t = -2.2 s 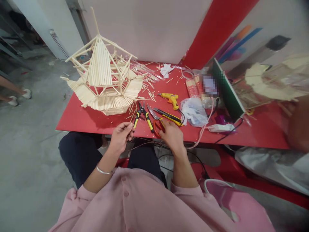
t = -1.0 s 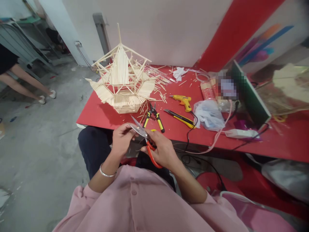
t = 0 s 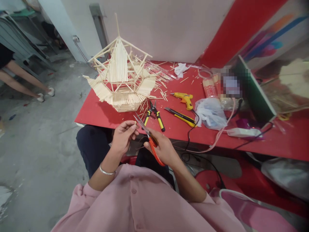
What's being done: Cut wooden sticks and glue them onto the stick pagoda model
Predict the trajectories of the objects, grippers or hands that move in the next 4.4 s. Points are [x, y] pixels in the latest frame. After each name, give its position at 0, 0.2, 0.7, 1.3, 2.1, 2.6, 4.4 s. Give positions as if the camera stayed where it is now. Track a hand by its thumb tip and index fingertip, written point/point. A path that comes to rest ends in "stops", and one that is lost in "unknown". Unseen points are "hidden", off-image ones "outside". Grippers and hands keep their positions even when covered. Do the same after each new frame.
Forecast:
scissors with red and yellow handles: [150, 137] [157, 133] [175, 128] [177, 125] [165, 132] [158, 136] [173, 127]
short wooden stick: [135, 124] [138, 122] [150, 116] [154, 113] [153, 119] [146, 121] hidden
left hand: [138, 125]/[135, 124] [140, 124]/[137, 123] [152, 116]/[149, 115] [155, 112]/[153, 113] [158, 120]/[156, 120] [152, 123]/[149, 122] [138, 117]/[139, 116]
right hand: [143, 142]/[144, 128] [151, 137]/[153, 125] [171, 130]/[175, 123] [172, 131]/[176, 120] [158, 138]/[162, 126] [151, 143]/[154, 128] [168, 131]/[175, 123]

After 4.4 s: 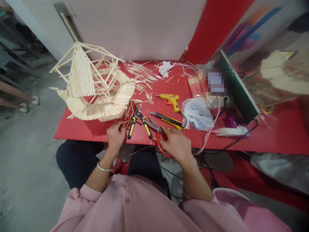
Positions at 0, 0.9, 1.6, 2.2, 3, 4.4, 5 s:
scissors with red and yellow handles: [160, 133] [163, 131] [154, 134] [154, 134] [159, 129] [129, 155] [131, 158]
short wooden stick: hidden [129, 114] [132, 133] [111, 141] [133, 130] [112, 145] [116, 146]
left hand: [124, 125]/[125, 124] [129, 116]/[129, 118] [133, 131]/[133, 134] [110, 139]/[111, 141] [136, 136]/[133, 132] [118, 144]/[117, 145] [118, 146]/[117, 146]
right hand: [156, 138]/[163, 127] [162, 136]/[164, 128] [138, 141]/[134, 129] [110, 147]/[104, 132] [150, 132]/[152, 127] [125, 164]/[126, 144] [126, 165]/[127, 148]

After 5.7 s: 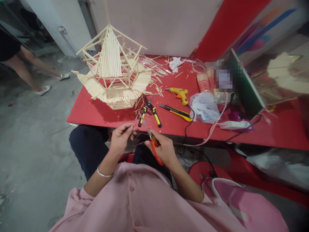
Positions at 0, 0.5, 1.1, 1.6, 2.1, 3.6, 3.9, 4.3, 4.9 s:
scissors with red and yellow handles: [152, 138] [146, 138] [144, 139] [143, 141] [144, 139] [143, 141] [143, 140] [143, 140] [152, 139]
right hand: [146, 141]/[146, 132] [138, 145]/[144, 130] [137, 146]/[142, 131] [137, 147]/[140, 134] [138, 146]/[141, 133] [138, 146]/[139, 136] [138, 146]/[139, 134] [137, 147]/[139, 133] [146, 139]/[149, 131]

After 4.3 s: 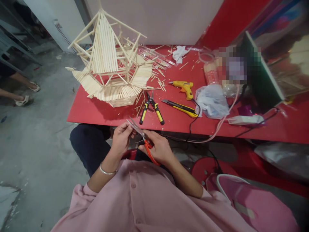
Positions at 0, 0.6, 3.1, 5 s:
scissors with red and yellow handles: [144, 138] [154, 137] [158, 104] [158, 104]
short wooden stick: [130, 126] [133, 126] [92, 84] [117, 100]
left hand: [135, 125]/[134, 128] [135, 123]/[134, 127] [94, 83]/[92, 91] [119, 98]/[119, 104]
right hand: [139, 145]/[140, 131] [148, 137]/[150, 128] [184, 48]/[195, 70] [160, 46]/outside

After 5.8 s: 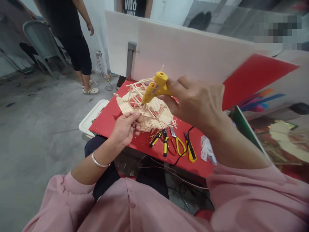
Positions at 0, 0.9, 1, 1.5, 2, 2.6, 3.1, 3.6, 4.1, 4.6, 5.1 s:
yellow hot glue gun: [156, 87] [165, 83] [166, 85] [160, 87] [160, 87] [161, 87] [159, 88] [161, 87] [162, 87] stops
left hand: [141, 112]/[139, 115] [142, 108]/[143, 110] stops
right hand: [163, 95]/[163, 81] [171, 91]/[174, 77] [169, 94]/[176, 78] [170, 96]/[169, 80] [173, 94]/[170, 79] [173, 95]/[171, 80] [172, 94]/[168, 82] [173, 95]/[169, 82] [174, 95]/[171, 82] stops

